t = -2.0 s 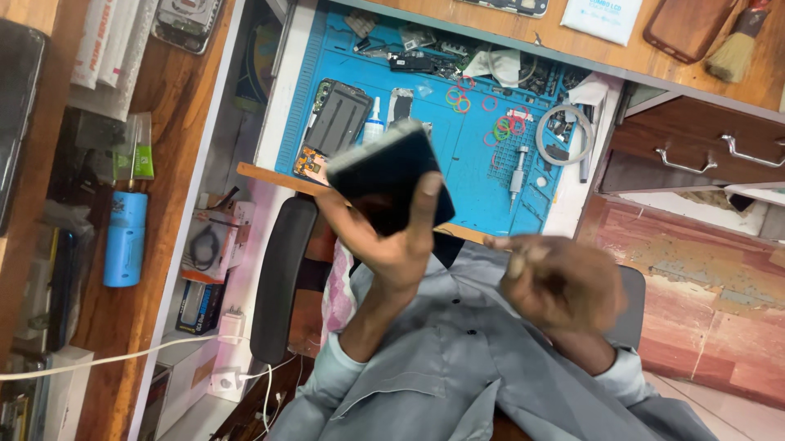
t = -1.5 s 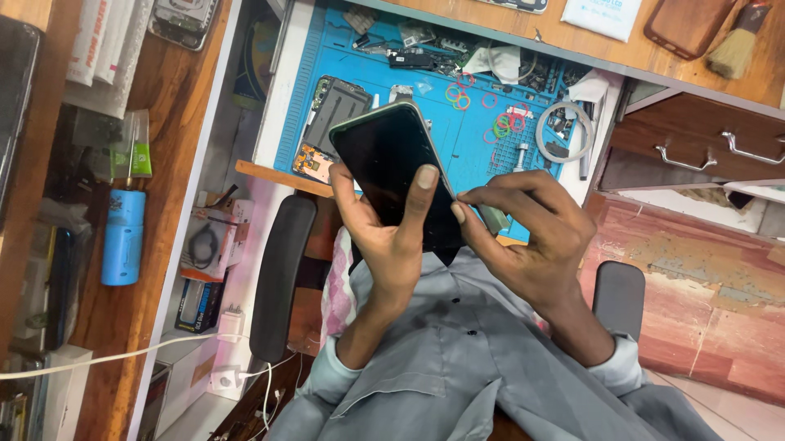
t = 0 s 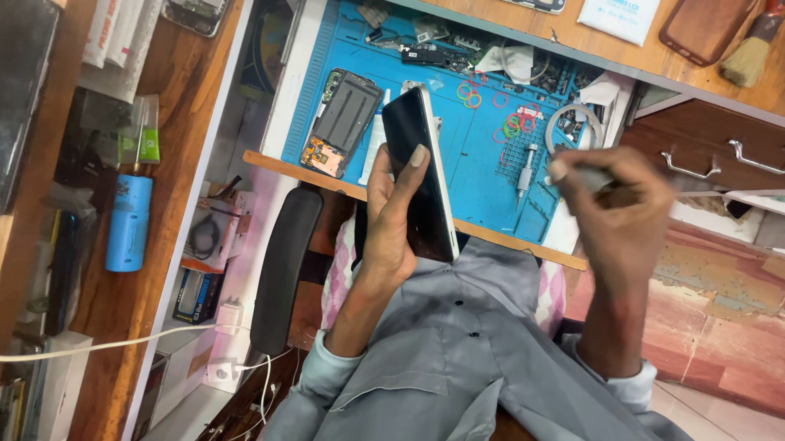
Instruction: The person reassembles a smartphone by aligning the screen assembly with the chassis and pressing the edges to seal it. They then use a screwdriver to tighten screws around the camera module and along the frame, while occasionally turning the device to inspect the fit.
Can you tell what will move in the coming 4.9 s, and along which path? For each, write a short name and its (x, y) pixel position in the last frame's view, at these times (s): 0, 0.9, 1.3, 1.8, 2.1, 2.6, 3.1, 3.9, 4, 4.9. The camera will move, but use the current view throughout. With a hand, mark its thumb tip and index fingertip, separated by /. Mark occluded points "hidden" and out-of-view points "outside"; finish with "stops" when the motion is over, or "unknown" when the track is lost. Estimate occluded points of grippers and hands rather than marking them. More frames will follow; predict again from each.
smartphone with exposed back: (421, 174) (408, 171) (406, 170) (403, 170) (403, 178) (406, 181) (411, 178) (414, 178) (418, 181) (420, 179)
small dark pry blade: (589, 150) (466, 204) (465, 201) (460, 192) (462, 200) (461, 199) (464, 195) (463, 168) stops
left hand: (421, 157)/(419, 132) (431, 162)/(397, 137) (427, 164)/(390, 137) (443, 168)/(384, 150) (445, 180)/(377, 146) (452, 188)/(384, 162) (452, 183)/(392, 155) (436, 169)/(403, 135) (439, 174)/(408, 142) (457, 183)/(406, 166)
right hand: (557, 167)/(563, 155) (477, 212)/(482, 196) (471, 210)/(482, 196) (467, 203)/(476, 195) (470, 206)/(476, 188) (466, 205)/(479, 198) (469, 204)/(481, 195) (477, 174)/(479, 158) (476, 173)/(478, 157) (467, 176)/(481, 169)

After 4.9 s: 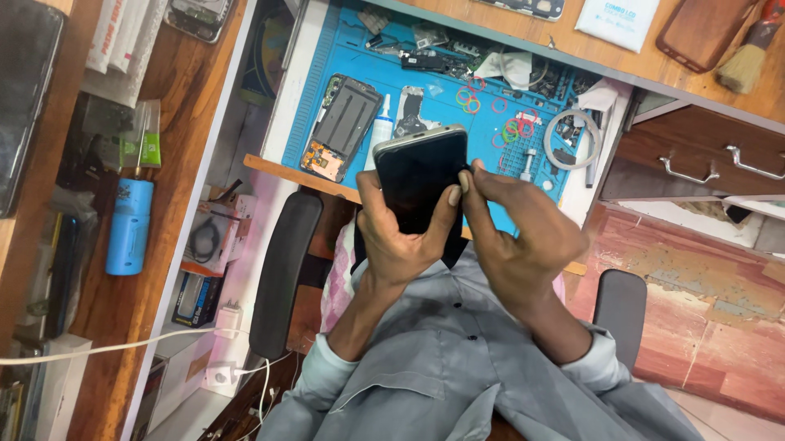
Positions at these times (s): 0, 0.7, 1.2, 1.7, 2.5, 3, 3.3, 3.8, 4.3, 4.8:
smartphone with exposed back: (421, 184) (422, 187) (433, 206) (440, 211) (441, 219) (445, 228) (438, 224) (446, 233) (433, 227) (431, 240)
small dark pry blade: (469, 172) (524, 190) (495, 187) (495, 185) (544, 234) (488, 209) (485, 210) (481, 211) (497, 215) (481, 225)
left hand: (458, 189)/(406, 171) (463, 202)/(414, 159) (473, 231)/(423, 170) (471, 231)/(419, 197) (466, 239)/(420, 188) (468, 248)/(432, 195) (461, 238)/(431, 187) (467, 249)/(432, 200) (458, 242)/(411, 204) (455, 272)/(419, 214)
right hand: (467, 182)/(482, 175) (538, 194)/(547, 185) (506, 188)/(511, 172) (493, 191)/(506, 173) (560, 211)/(565, 205) (494, 217)/(502, 190) (482, 215)/(490, 213) (495, 218)/(494, 199) (505, 213)/(519, 197) (493, 228)/(496, 204)

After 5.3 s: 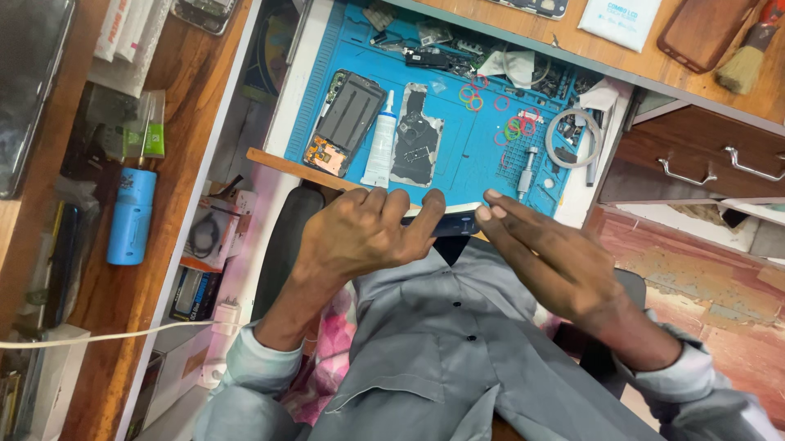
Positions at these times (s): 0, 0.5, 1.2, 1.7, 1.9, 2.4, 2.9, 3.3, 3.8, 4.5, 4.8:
smartphone with exposed back: (432, 220) (428, 226) (449, 234) (435, 189) (412, 192) (409, 192) (406, 191) (396, 192) (402, 199) (414, 211) (411, 203)
small dark pry blade: hidden hidden hidden hidden hidden (459, 211) (457, 208) (446, 207) (445, 214) (448, 230) (451, 227)
left hand: (428, 218)/(425, 189) (411, 216)/(432, 198) (453, 272)/(483, 179) (419, 177)/(410, 137) (389, 163)/(382, 125) (406, 171)/(377, 125) (404, 169)/(373, 125) (415, 181)/(363, 142) (403, 178)/(370, 131) (395, 179)/(399, 156) (408, 185)/(394, 142)
right hand: (491, 231)/(481, 211) (500, 235)/(480, 213) (481, 246)/(520, 216) (464, 242)/(520, 235) (488, 230)/(490, 228) (475, 217)/(478, 199) (468, 215)/(481, 203) (449, 211)/(458, 207) (457, 223)/(469, 212) (461, 239)/(474, 228) (460, 236)/(476, 227)

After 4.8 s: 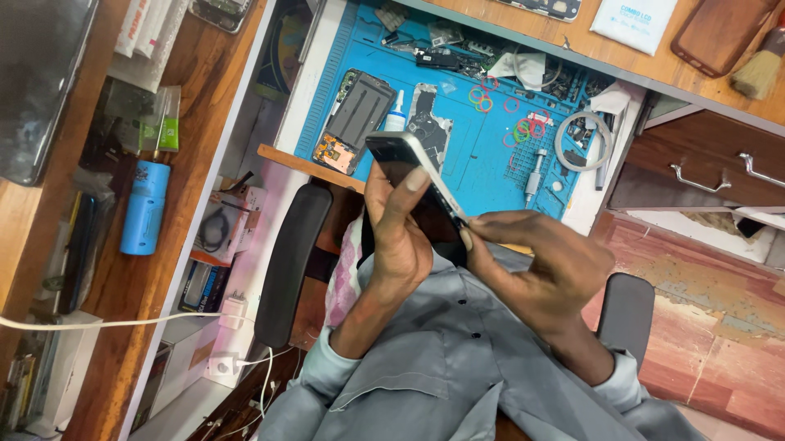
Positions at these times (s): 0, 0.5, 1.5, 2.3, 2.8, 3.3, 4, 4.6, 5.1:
smartphone with exposed back: (421, 198) (422, 199) (426, 205) (425, 205) (434, 198) (433, 193) (430, 193) (438, 194) (410, 178)
small dark pry blade: (460, 223) (483, 192) (488, 189) (477, 188) (487, 184) (484, 178) (476, 168) (488, 159) (503, 197)
left hand: (418, 180)/(405, 138) (418, 163)/(407, 138) (461, 189)/(398, 144) (453, 179)/(423, 158) (473, 187)/(396, 147) (470, 180)/(423, 148) (460, 171)/(420, 145) (486, 202)/(444, 141) (456, 181)/(390, 132)
right hand: (470, 232)/(486, 223) (492, 199)/(506, 177) (494, 184)/(511, 178) (485, 191)/(505, 182) (488, 189)/(503, 189) (487, 185)/(502, 182) (472, 175)/(486, 176) (498, 168)/(505, 156) (508, 203)/(529, 204)

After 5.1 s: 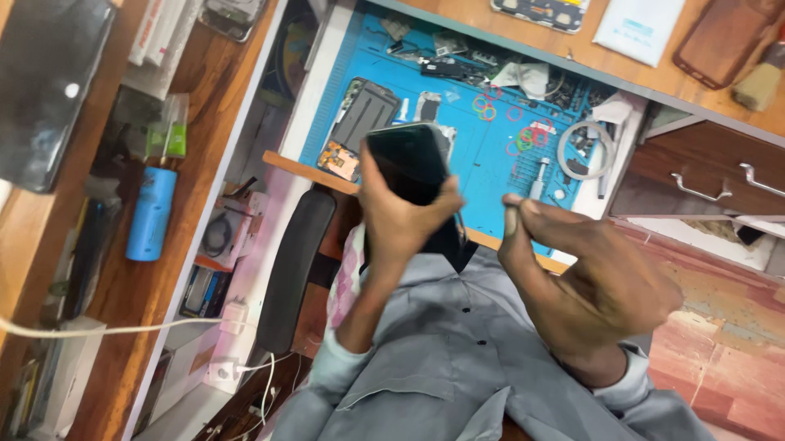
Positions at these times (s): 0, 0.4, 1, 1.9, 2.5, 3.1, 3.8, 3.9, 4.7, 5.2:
smartphone with exposed back: (415, 181) (411, 225) (429, 209) (454, 221) (456, 217) (449, 212) (450, 212) (451, 215) (453, 223) (465, 241)
small dark pry blade: (509, 202) (507, 176) (511, 177) (508, 177) (530, 169) (515, 199) (515, 204) (517, 205) (524, 220) (529, 229)
left hand: (461, 185)/(395, 136) (374, 210)/(459, 157) (385, 167)/(499, 169) (452, 200)/(437, 121) (488, 236)/(433, 142) (491, 233)/(421, 141) (495, 237)/(435, 164) (497, 237)/(437, 161) (491, 238)/(427, 179) (502, 255)/(446, 198)
right hand: (514, 208)/(535, 210) (516, 181)/(524, 153) (520, 175)/(527, 157) (518, 179)/(523, 153) (539, 165)/(543, 142) (528, 194)/(548, 171) (524, 200)/(547, 177) (525, 198)/(548, 176) (519, 220)/(525, 204) (536, 226)/(556, 202)

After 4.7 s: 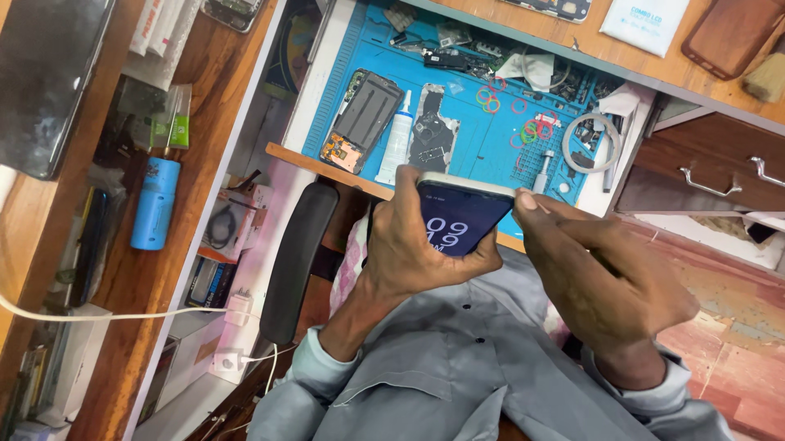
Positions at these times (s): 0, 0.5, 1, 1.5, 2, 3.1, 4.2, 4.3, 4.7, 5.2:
smartphone with exposed back: (460, 217) (472, 235) (470, 229) (469, 223) (465, 210) (461, 208) (464, 202) (460, 215) (419, 218) (424, 216)
small dark pry blade: (532, 213) (537, 223) (529, 225) (526, 219) hidden (516, 188) (515, 192) (537, 198) (508, 170) hidden
left hand: (498, 232)/(435, 173) (509, 249)/(454, 192) (508, 249)/(454, 180) (506, 243)/(452, 182) (489, 214)/(447, 176) (510, 222)/(449, 163) (506, 224)/(454, 158) (496, 210)/(461, 143) (367, 166)/(488, 153) (361, 159)/(502, 165)
right hand: (526, 213)/(533, 197) (544, 219)/(564, 195) (540, 226)/(560, 203) (538, 217)/(551, 197) (519, 207)/(525, 192) (520, 196)/(538, 188) (528, 192)/(539, 176) (546, 190)/(553, 171) (519, 173)/(517, 163) (495, 201)/(490, 195)

